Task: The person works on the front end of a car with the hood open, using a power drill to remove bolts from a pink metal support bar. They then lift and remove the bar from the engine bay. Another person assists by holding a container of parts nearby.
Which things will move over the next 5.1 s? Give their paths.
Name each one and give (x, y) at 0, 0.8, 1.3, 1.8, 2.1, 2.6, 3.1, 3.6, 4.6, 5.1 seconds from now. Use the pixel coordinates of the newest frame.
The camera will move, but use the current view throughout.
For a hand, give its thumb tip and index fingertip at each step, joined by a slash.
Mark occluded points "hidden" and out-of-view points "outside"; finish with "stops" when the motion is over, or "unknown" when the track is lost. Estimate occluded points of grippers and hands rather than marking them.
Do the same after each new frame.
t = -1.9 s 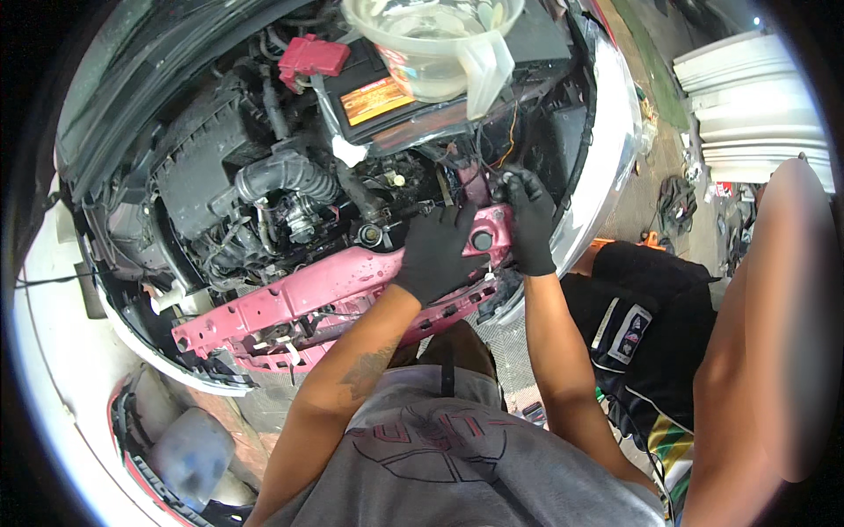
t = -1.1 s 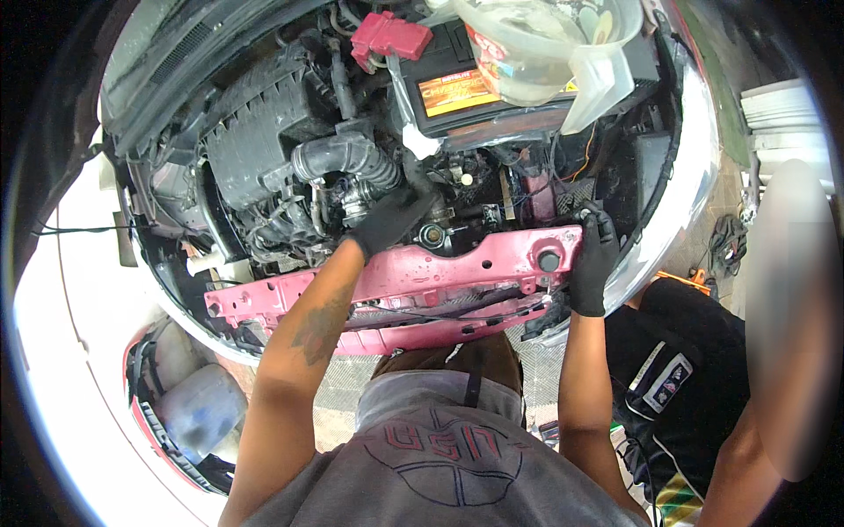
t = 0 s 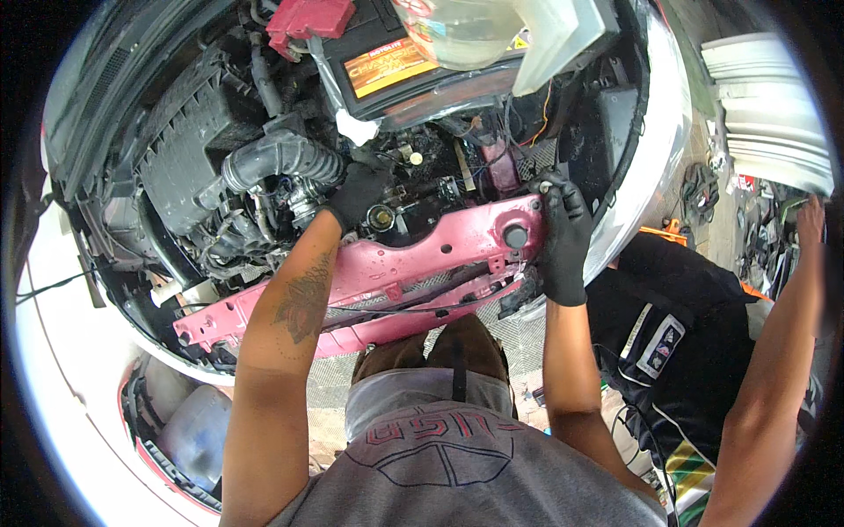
left hand: (391, 173)/(392, 158) (368, 187)/(359, 185) (271, 294)/(244, 284) (518, 255)/(506, 191) (510, 249)/(503, 190) (515, 254)/(506, 194) (516, 253)/(505, 192) (512, 252)/(508, 194) (516, 250)/(513, 194) (517, 247)/(512, 190)
right hand: (552, 190)/(543, 178) (572, 156)/(572, 148) (562, 175)/(562, 156) (560, 173)/(556, 161) (566, 188)/(565, 169) (540, 215)/(539, 198) (543, 213)/(538, 197) (543, 214)/(541, 202) (539, 209)/(550, 199) (532, 200)/(551, 199)

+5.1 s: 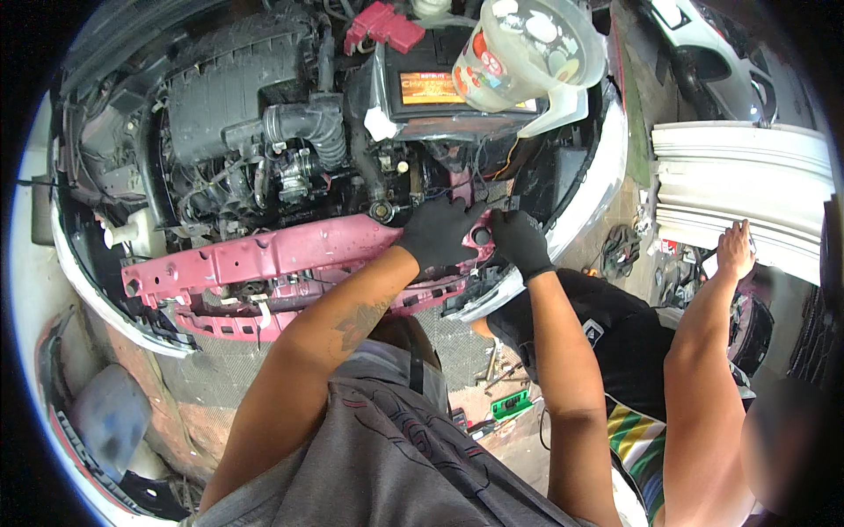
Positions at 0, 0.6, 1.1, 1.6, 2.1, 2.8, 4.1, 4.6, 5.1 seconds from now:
left hand: (475, 252)/(480, 207) (470, 252)/(481, 203) (429, 223)/(406, 173) (414, 175)/(394, 178) (371, 177)/(371, 175) (382, 174)/(383, 173) (368, 242)/(371, 192) (345, 233)/(355, 181) (378, 379)/(393, 370)
right hand: (490, 220)/(503, 223) (485, 220)/(496, 220) (485, 217)/(498, 212) (495, 208)/(503, 206) (494, 215)/(502, 217) (494, 224)/(507, 218) (426, 354)/(431, 341) (319, 444)/(314, 446) (397, 355)/(395, 368)

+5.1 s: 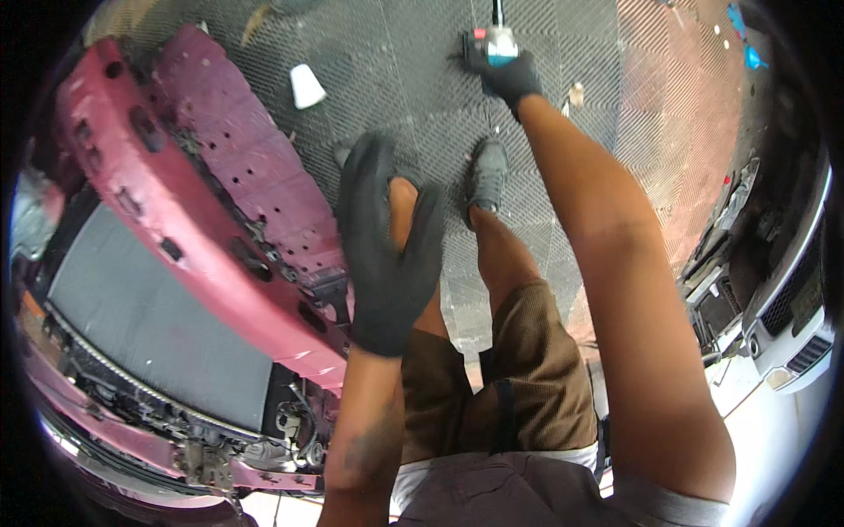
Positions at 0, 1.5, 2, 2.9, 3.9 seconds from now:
teal and black cordless drill: (492, 46) (553, 125) (563, 137) (563, 137) hidden
black socket extension bit: (497, 11) (409, 232) (387, 326) hidden (355, 394)
left hand: (427, 192)/(391, 145) (403, 224)/(410, 239) (429, 230)/(417, 234) outside (214, 463)/(212, 461)
right hand: (470, 59)/(517, 57) (540, 139)/(550, 145) (577, 180)/(572, 164) outside (553, 69)/(572, 74)

